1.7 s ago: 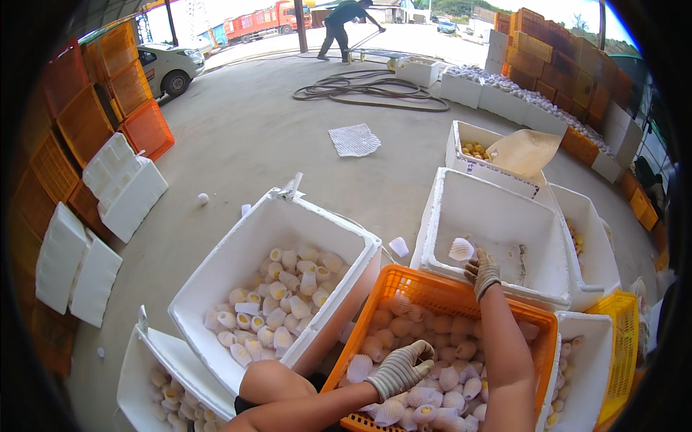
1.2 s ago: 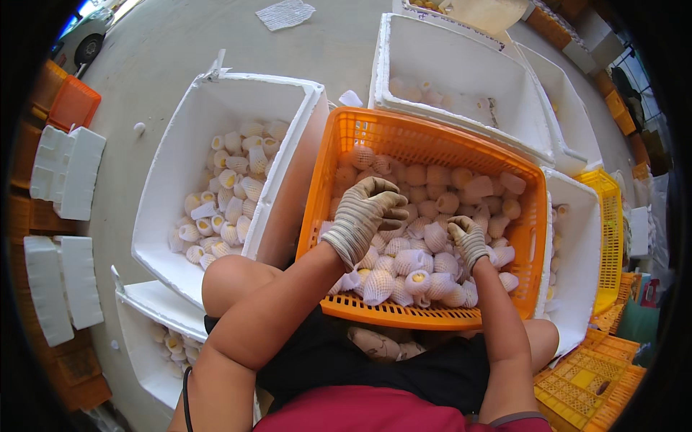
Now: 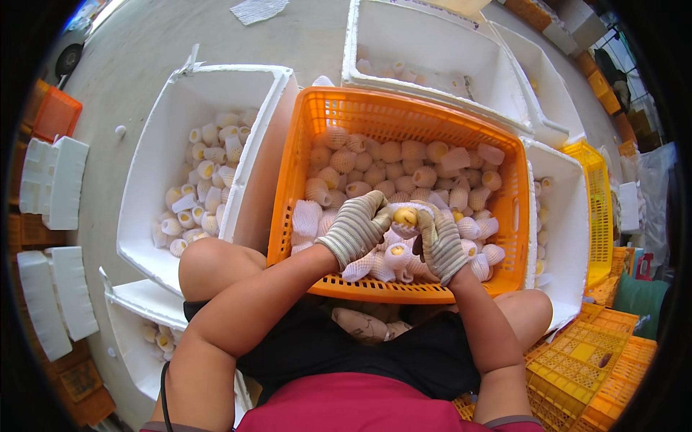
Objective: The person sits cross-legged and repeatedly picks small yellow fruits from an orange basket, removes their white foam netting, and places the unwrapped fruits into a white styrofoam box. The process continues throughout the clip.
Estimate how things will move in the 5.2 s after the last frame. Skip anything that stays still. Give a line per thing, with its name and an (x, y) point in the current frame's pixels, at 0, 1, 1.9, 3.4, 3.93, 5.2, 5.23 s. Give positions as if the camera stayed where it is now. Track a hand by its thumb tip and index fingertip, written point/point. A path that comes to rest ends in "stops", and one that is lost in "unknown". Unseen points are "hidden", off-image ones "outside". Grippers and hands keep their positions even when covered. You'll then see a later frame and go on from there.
yellow fruit in white foam net: (404, 217) (404, 203) (394, 212) (389, 205) (184, 107) hidden hidden
left hand: (388, 211)/(382, 215) (384, 194)/(388, 212) (389, 226)/(387, 204) (406, 210)/(397, 200) (196, 113)/(229, 107) (338, 121)/(344, 128) (340, 122)/(345, 128)
right hand: (414, 216)/(412, 204) (415, 223)/(418, 209) (393, 228)/(407, 213) (407, 217)/(401, 209) (408, 217)/(406, 213) (348, 242)/(339, 214) (348, 243)/(338, 214)

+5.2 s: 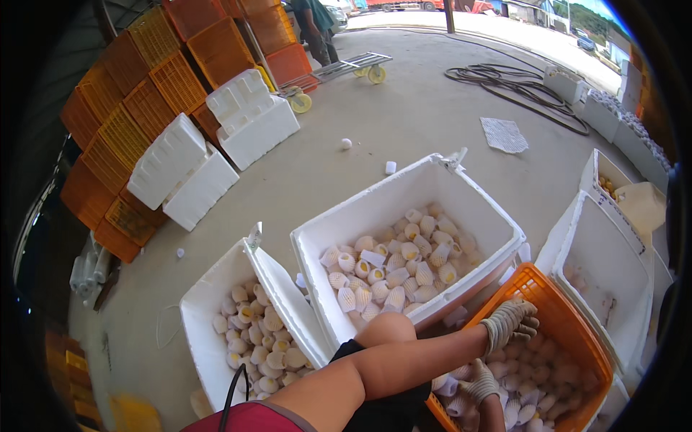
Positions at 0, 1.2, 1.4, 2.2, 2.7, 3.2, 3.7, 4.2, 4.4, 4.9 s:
yellow fruit in white foam net: hidden (515, 390) (516, 390) (514, 392) (513, 388) (512, 390) (521, 391) (534, 390) (532, 378) (525, 310)
left hand: (535, 307)/(534, 312) (513, 379)/(503, 382) (510, 376)/(500, 380) (532, 368)/(521, 383) (513, 390)/(514, 372) (509, 379)/(510, 378) (513, 389)/(519, 379) (529, 404)/(537, 382) (527, 397)/(526, 373) (528, 315)/(524, 291)
right hand: (458, 384)/(469, 359) (512, 412)/(522, 397) (522, 402)/(515, 413) (511, 416)/(519, 404) (509, 406)/(517, 397) (517, 403)/(516, 398) (518, 400)/(520, 392) (528, 403)/(517, 397) (538, 392)/(514, 396) (522, 353)/(505, 352)

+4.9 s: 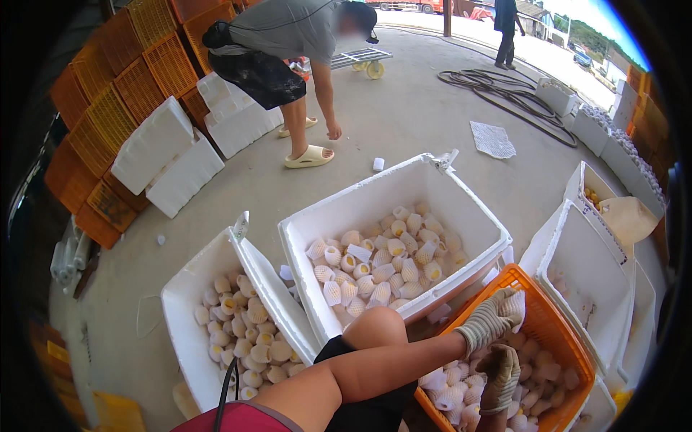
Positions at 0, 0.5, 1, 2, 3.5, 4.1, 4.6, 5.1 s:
yellow fruit in white foam net: hidden hidden hidden (512, 388) (498, 392) (496, 395) (500, 393) (497, 387)
left hand: (518, 314)/(514, 291) (485, 266)/(492, 272) (522, 295)/(521, 297) (511, 381)/(506, 377) (498, 392)/(495, 388) (506, 389)/(506, 380) (505, 393)/(510, 384) (507, 370)/(506, 380)
right hand: (511, 350)/(495, 348) (484, 379)/(491, 373) (480, 392)/(489, 384) (502, 404)/(520, 389) (501, 398)/(513, 385) (510, 396)/(517, 385) (508, 405)/(518, 392) (486, 410)/(508, 391)

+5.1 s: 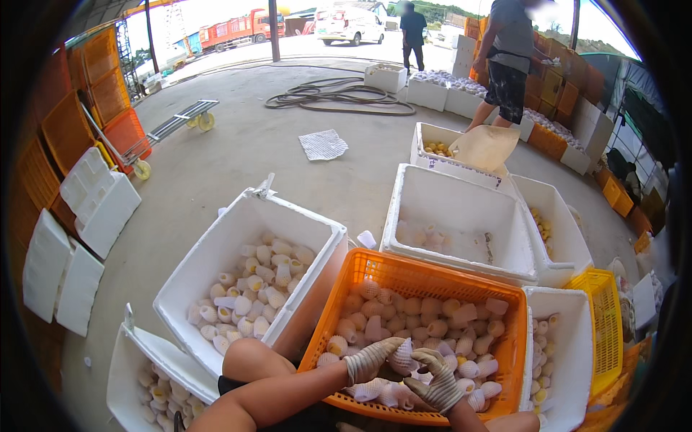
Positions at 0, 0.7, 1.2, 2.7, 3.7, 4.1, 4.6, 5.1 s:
yellow fruit in white foam net: hidden hidden hidden hidden hidden (441, 362) (419, 363) (412, 361)
left hand: (403, 339)/(412, 347) (405, 342)/(413, 355) (406, 345)/(412, 363) (358, 294)/(366, 295) (377, 309)/(381, 309) (409, 350)/(411, 339) (416, 359)/(416, 353) (410, 370)/(408, 363)
right hand: (407, 381)/(413, 356) (405, 372)/(410, 356) (412, 364)/(412, 364) (387, 372)/(395, 354) (391, 370)/(395, 349) (452, 361)/(443, 352) (427, 373)/(428, 348) (420, 360)/(426, 354)

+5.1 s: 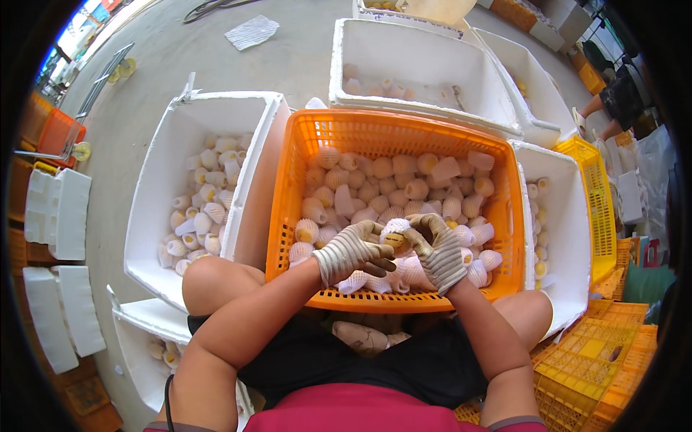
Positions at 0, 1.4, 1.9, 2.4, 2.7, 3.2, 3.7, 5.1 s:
yellow fruit in white foam net: (396, 235) (382, 250) (391, 243) (388, 241) (396, 234) (399, 245) (416, 220) hidden
left hand: (395, 248)/(392, 238) (387, 227)/(397, 240) (395, 251)/(392, 224) (377, 238)/(393, 228) (377, 221)/(387, 216) (386, 239)/(384, 225) (372, 215)/(371, 208) (406, 253)/(404, 212)
right hand: (405, 233)/(410, 225) (395, 289)/(385, 282) (399, 245)/(409, 244) (409, 241)/(410, 241) (418, 229)/(410, 225) (407, 239)/(397, 226) (426, 206)/(418, 203) (405, 236)/(414, 211)

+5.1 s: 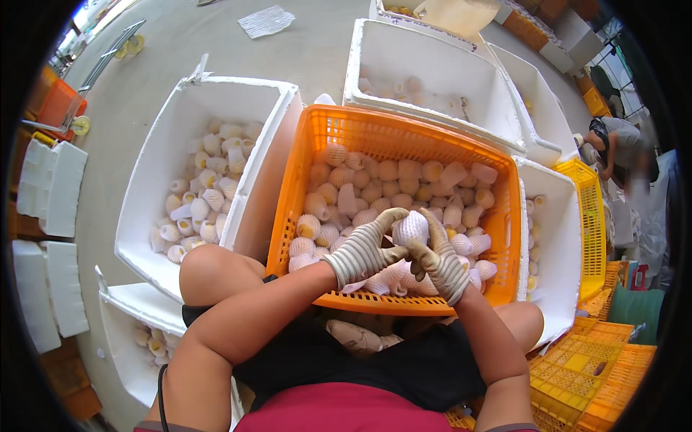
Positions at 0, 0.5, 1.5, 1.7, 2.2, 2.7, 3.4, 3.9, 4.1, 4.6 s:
yellow fruit in white foam net: (410, 229) (393, 242) (402, 236) (398, 234) (388, 246) (394, 234) stops
left hand: (411, 256)/(411, 216) (385, 231)/(392, 232) (392, 230)/(389, 230) (395, 245)/(392, 232) (392, 223)/(401, 232) (388, 239)/(393, 211) (385, 227)/(395, 219) (395, 234)/(398, 227) (400, 240)/(402, 229) (393, 226)/(406, 228)
right hand: (413, 240)/(421, 216) (412, 236)/(414, 235) (420, 230)/(420, 237) (412, 239)/(416, 240) (411, 266)/(408, 257) (394, 247)/(401, 247) (411, 237)/(407, 239) (377, 263)/(398, 214) (378, 264)/(400, 216) (379, 261)/(398, 220)

